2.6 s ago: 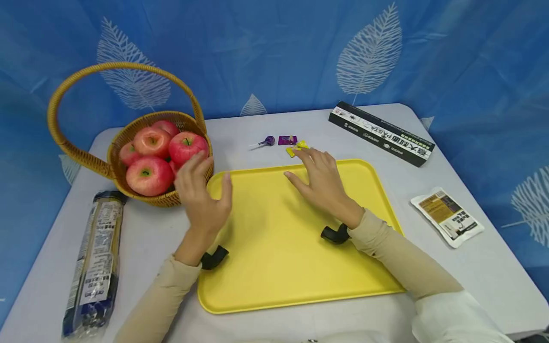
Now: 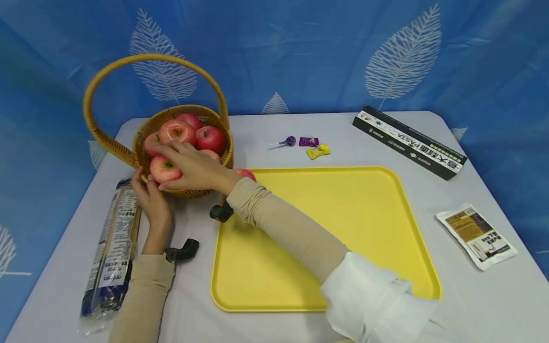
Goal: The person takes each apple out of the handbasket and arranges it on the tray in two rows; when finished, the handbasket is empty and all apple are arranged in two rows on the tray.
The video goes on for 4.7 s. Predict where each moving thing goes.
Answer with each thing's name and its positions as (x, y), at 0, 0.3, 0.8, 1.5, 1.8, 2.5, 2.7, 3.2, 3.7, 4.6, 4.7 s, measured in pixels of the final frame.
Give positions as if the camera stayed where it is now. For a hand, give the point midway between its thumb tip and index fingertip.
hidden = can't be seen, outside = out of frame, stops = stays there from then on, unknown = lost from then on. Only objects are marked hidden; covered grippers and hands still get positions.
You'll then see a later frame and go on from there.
red apple: (167, 169) (182, 162) (280, 171) (291, 180) stops
red apple: (177, 134) (177, 134) (177, 134) (177, 134) (177, 134) (175, 135) (174, 136) (208, 132) (340, 173) (347, 180) (348, 181)
right hand: (155, 166) (170, 163) (270, 171) (272, 171) (225, 150) (171, 129) (168, 132) (201, 131) (336, 174) (308, 161) (283, 156)

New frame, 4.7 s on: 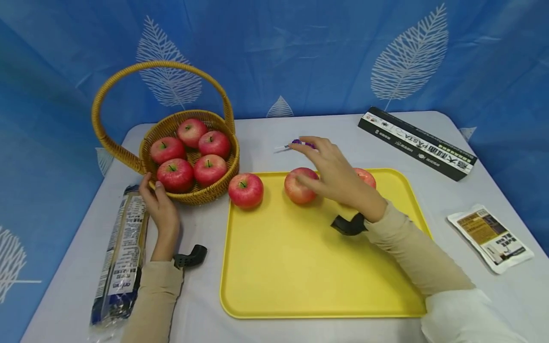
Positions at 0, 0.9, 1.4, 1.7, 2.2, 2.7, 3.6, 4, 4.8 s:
red apple: (210, 170) (206, 170) (255, 153) (373, 156) (404, 191) stops
red apple: (175, 175) (175, 175) (175, 175) (175, 175) (175, 175) (175, 175) (173, 175) (173, 176) (241, 254)
right hand: (292, 161) (195, 169) (246, 153) (365, 155) (400, 191) (391, 183) (173, 166) (170, 174) (238, 264)

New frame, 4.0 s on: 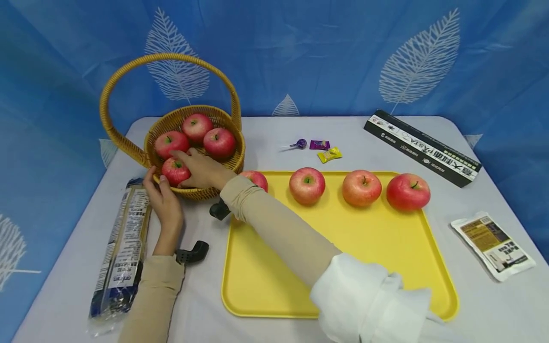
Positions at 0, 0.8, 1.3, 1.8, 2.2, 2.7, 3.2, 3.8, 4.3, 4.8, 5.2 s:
red apple: (178, 171) (243, 252) stops
red apple: (220, 143) (220, 143) (220, 143) (217, 144) (216, 144) (217, 156) (312, 237) (307, 244) stops
right hand: (174, 169) (240, 262) (225, 173) (203, 124) (206, 140) (207, 157) (306, 249) (297, 205) (216, 128) (198, 111) (194, 117)

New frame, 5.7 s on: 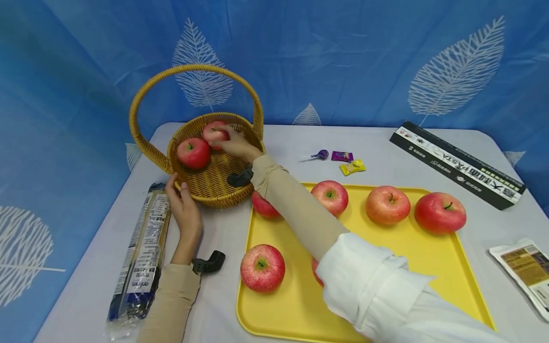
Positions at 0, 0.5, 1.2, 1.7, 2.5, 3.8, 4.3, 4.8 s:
red apple: (217, 135) (218, 133) (217, 133) (290, 148) (413, 273) (423, 278) stops
right hand: (214, 133) (217, 131) (217, 130) (301, 159) (427, 291) (234, 133) (198, 124) (193, 143)

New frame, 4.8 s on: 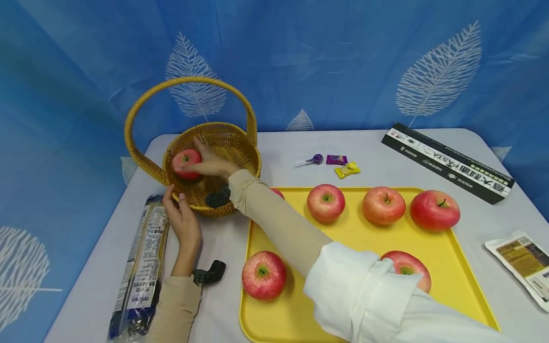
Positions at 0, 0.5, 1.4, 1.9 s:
red apple: (187, 164) (193, 182) (457, 251) (465, 280)
right hand: (187, 151) (185, 172) (455, 248) (466, 278)

